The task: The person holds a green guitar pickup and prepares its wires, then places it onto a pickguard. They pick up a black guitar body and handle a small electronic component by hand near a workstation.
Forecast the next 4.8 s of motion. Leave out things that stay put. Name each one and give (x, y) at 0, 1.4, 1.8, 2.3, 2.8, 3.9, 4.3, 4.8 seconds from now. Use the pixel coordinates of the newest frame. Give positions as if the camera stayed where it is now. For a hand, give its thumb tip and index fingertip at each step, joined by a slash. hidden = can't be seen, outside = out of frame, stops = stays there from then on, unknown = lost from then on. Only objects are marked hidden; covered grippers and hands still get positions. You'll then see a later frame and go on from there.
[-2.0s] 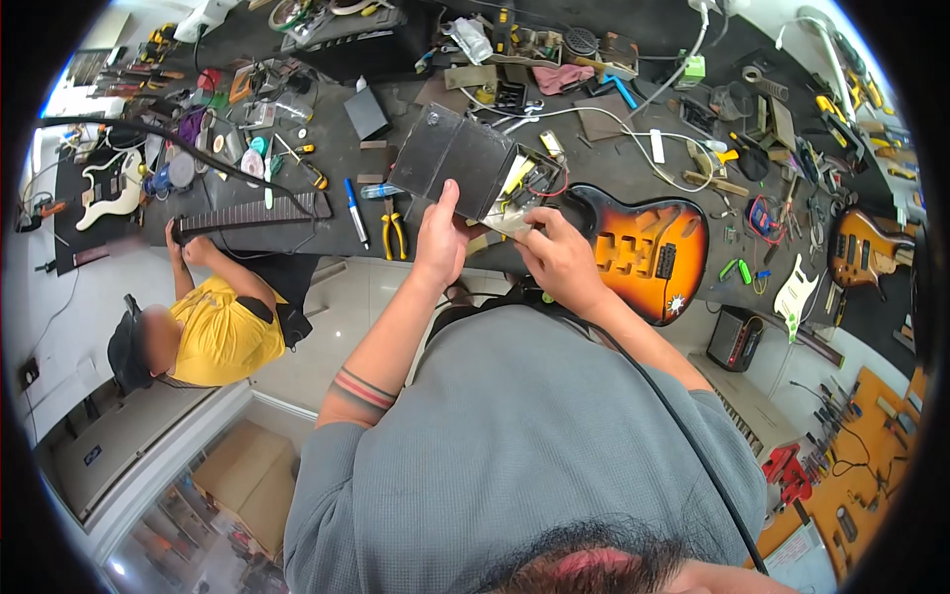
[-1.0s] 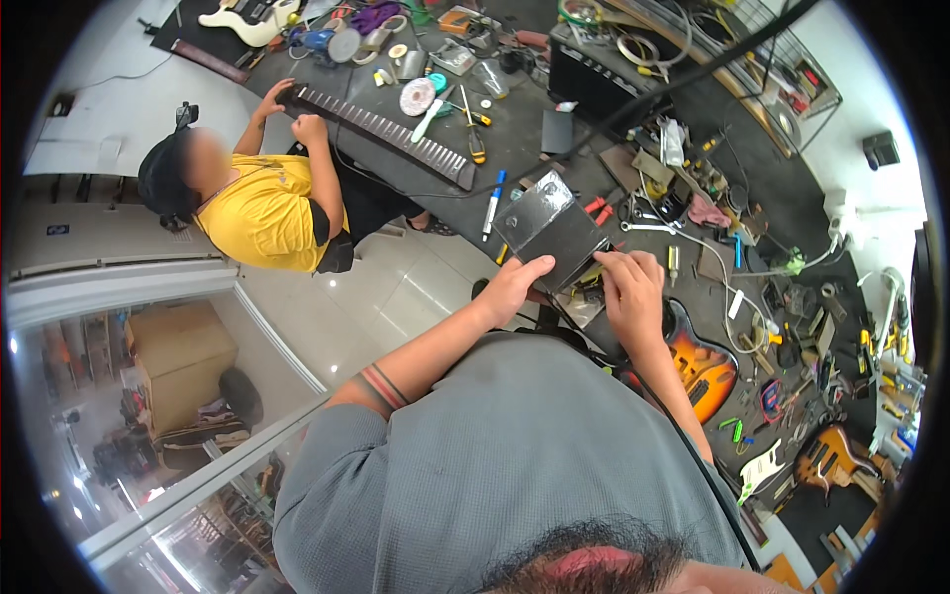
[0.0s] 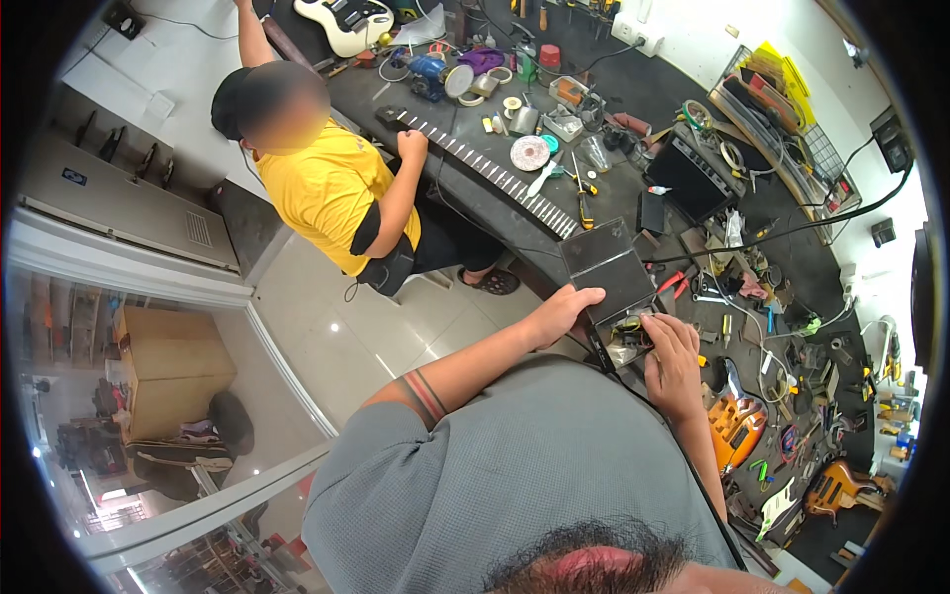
small black cardboard box: (612, 282) (670, 395) (683, 424) (670, 416) (667, 406) (695, 521) (681, 585) outside
left hand: (602, 291)/(613, 293) (662, 400)/(665, 393) (676, 433)/(683, 420) (661, 420)/(667, 410) (653, 410)/(662, 392) (675, 527)/(705, 518) (676, 593)/(698, 587) outside
right hand: (657, 356)/(647, 324) (679, 438)/(689, 425) (689, 468)/(693, 445) (685, 456)/(686, 439) (675, 454)/(684, 428) (688, 537)/(705, 516) (666, 592)/(681, 581) outside

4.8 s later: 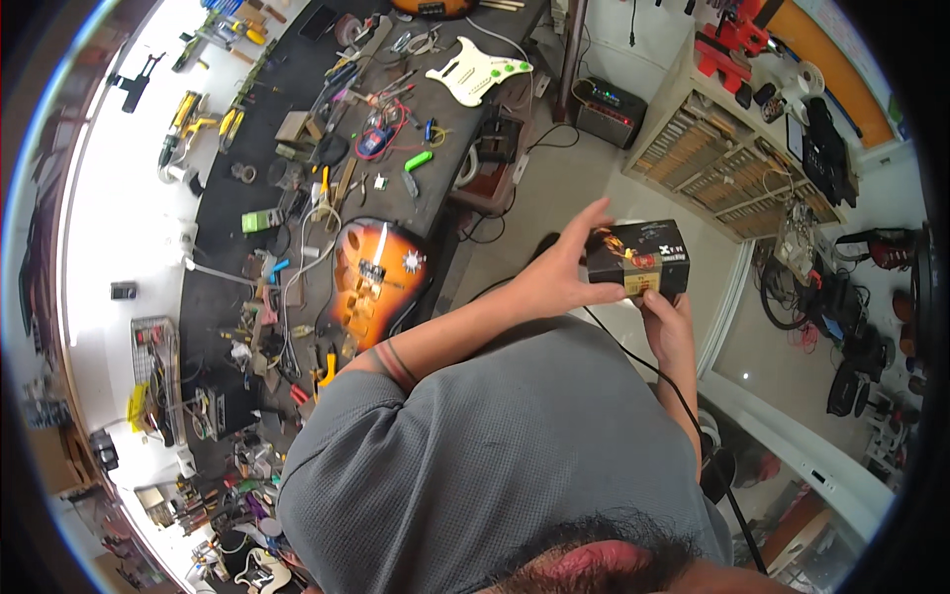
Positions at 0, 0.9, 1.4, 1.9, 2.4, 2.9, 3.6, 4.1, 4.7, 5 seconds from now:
small black cardboard box: (638, 260) (659, 111) (729, 119) (821, 147) (828, 115) (844, 114) (840, 128) stops
black fabric bag: (827, 146) (827, 146) (827, 146) (821, 138) (816, 146) (830, 154) (814, 161) (812, 157) stops
left hand: (621, 293)/(605, 201) (631, 132)/(646, 73) (706, 128)/(715, 88) (819, 159)/(808, 129) (831, 120)/(814, 105) (843, 109)/(836, 115) (841, 121)/(824, 108) (844, 113)/(826, 112) (852, 115)/(834, 103) (851, 124)/(840, 104)
right hand: (649, 289)/(653, 255) (662, 130)/(686, 113) (735, 134)/(751, 128) (843, 152)/(840, 153) (835, 158)/(835, 153) (842, 164)/(842, 157) (839, 165)/(835, 169) (837, 160)/(825, 164) (845, 177)/(844, 175) (839, 177)/(836, 177)

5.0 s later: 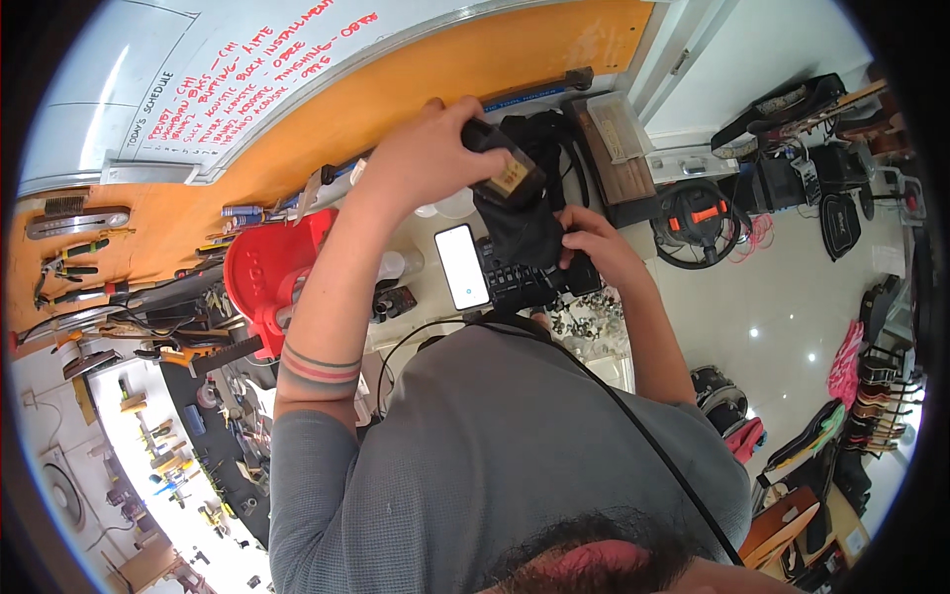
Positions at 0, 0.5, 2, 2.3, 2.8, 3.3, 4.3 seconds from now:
small black cardboard box: (502, 163) (516, 166) (511, 189) (520, 202) (529, 182) hidden hidden
black fabric bag: (528, 200) (538, 196) (528, 166) (529, 164) (548, 156) (535, 141) (534, 153)
left hand: (499, 154)/(465, 117) (522, 196)/(518, 130) (481, 235)/(509, 223) (490, 247)/(516, 243) (506, 234)/(531, 205) (534, 201)/(558, 175) (523, 144)/(532, 129)
right hand: (564, 244)/(564, 240) (556, 257)/(560, 246) (536, 124)/(538, 114) (531, 134)/(525, 126) (577, 97)/(586, 91) (561, 109)/(576, 83) (578, 138)/(578, 122)

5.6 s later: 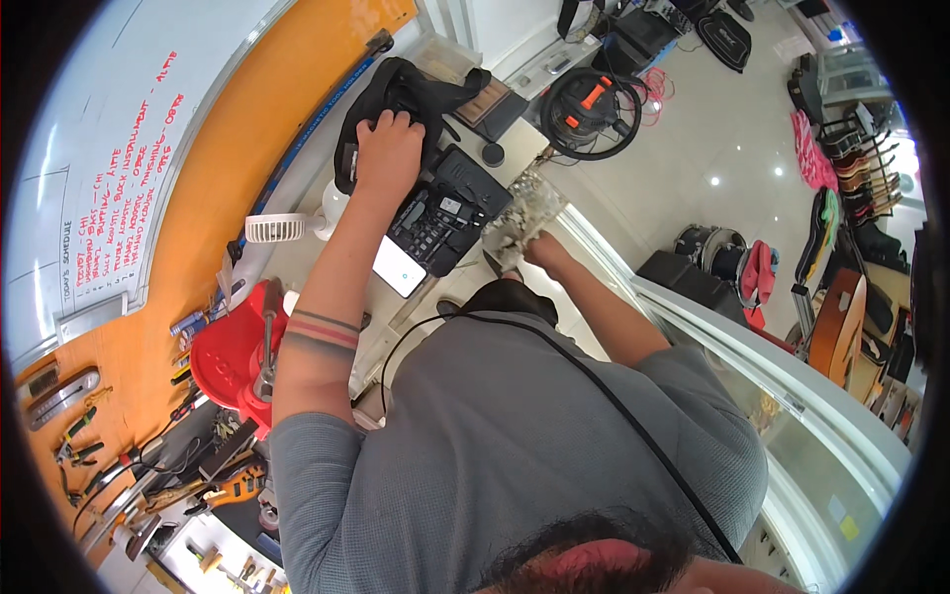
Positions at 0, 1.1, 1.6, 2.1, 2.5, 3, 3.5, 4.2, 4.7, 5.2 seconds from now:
black fabric bag: (398, 113) (393, 152) (393, 152) hidden hidden hidden hidden hidden hidden hidden
left hand: (408, 144)/(417, 134) (367, 419)/(349, 420) (379, 518)/(372, 519) (415, 553)/(409, 555) (409, 568)/(404, 572) (451, 580)/(449, 584) outside outside outside outside
right hand: (524, 253)/(521, 232) (382, 358)/(374, 353) (352, 487)/(347, 486) (377, 529)/(373, 533) (376, 539)/(374, 542) (423, 568)/(423, 571) (481, 581)/(478, 583) (501, 563)/(492, 575) (495, 569)/(496, 572) (492, 587)/(491, 592)

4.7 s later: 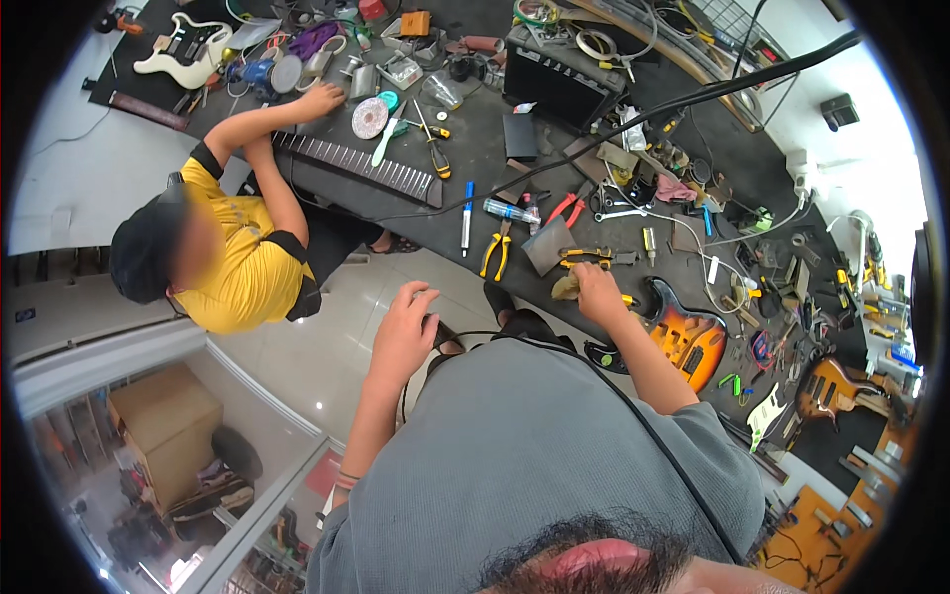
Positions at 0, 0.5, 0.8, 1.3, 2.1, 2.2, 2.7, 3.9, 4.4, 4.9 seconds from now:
yellow-handled paintbrush: (585, 291) (581, 230) stops
crumpled clear plastic wrapper: (632, 131) (632, 131) (629, 121) (629, 149) (659, 178) (647, 179) (588, 200) hidden (366, 419) (360, 541)
left hand: (436, 317)/(436, 295) (446, 310)/(447, 288) (436, 319)/(436, 299) (443, 326)/(442, 306) (454, 305)/(455, 284) (458, 305)/(459, 283) (469, 310)/(468, 291) (454, 317)/(442, 299) (383, 401)/(376, 394) (371, 521)/(364, 523)
right hand: (584, 288)/(578, 273) (579, 224)/(575, 202) (615, 153)/(618, 129) (630, 159)/(628, 149) (651, 180)/(656, 162) (632, 184)/(641, 167) (580, 205)/(580, 209) (449, 309)/(429, 281) (384, 387)/(380, 382) (368, 501)/(359, 499)

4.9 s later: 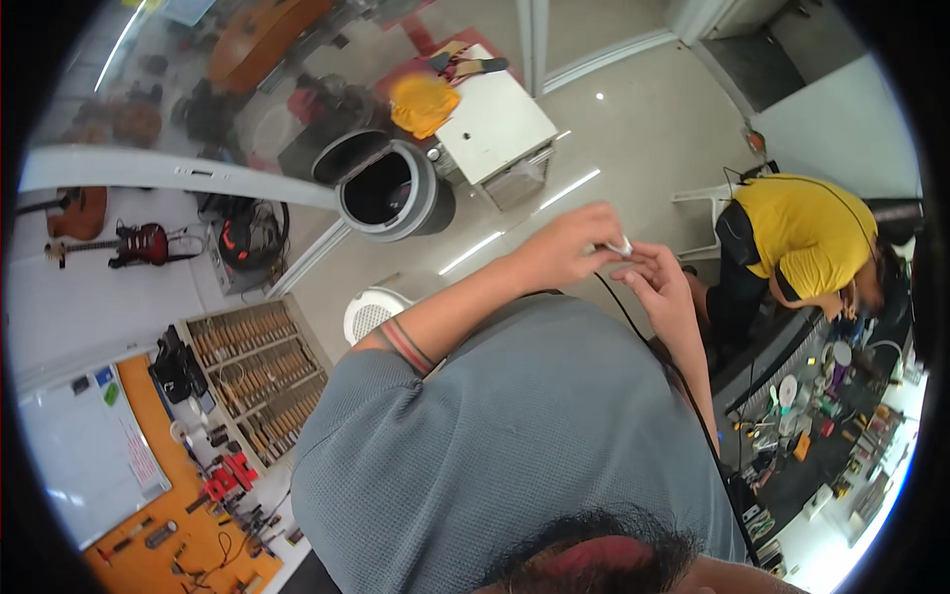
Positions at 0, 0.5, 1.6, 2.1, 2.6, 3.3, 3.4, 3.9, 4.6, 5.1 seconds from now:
crumpled clear plastic wrapper: (620, 248) (391, 155) hidden hidden hidden hidden hidden hidden hidden hidden
left hand: (612, 258)/(616, 247) (390, 167)/(380, 155) (735, 457)/(738, 464) (683, 493)/(681, 502) (608, 502)/(602, 513) (573, 527)/(570, 534) (579, 529)/(577, 538) (650, 506)/(653, 514) (770, 417)/(772, 428) (773, 423)/(776, 432)
right hand: (633, 270)/(631, 248) (603, 265)/(597, 244) unknown

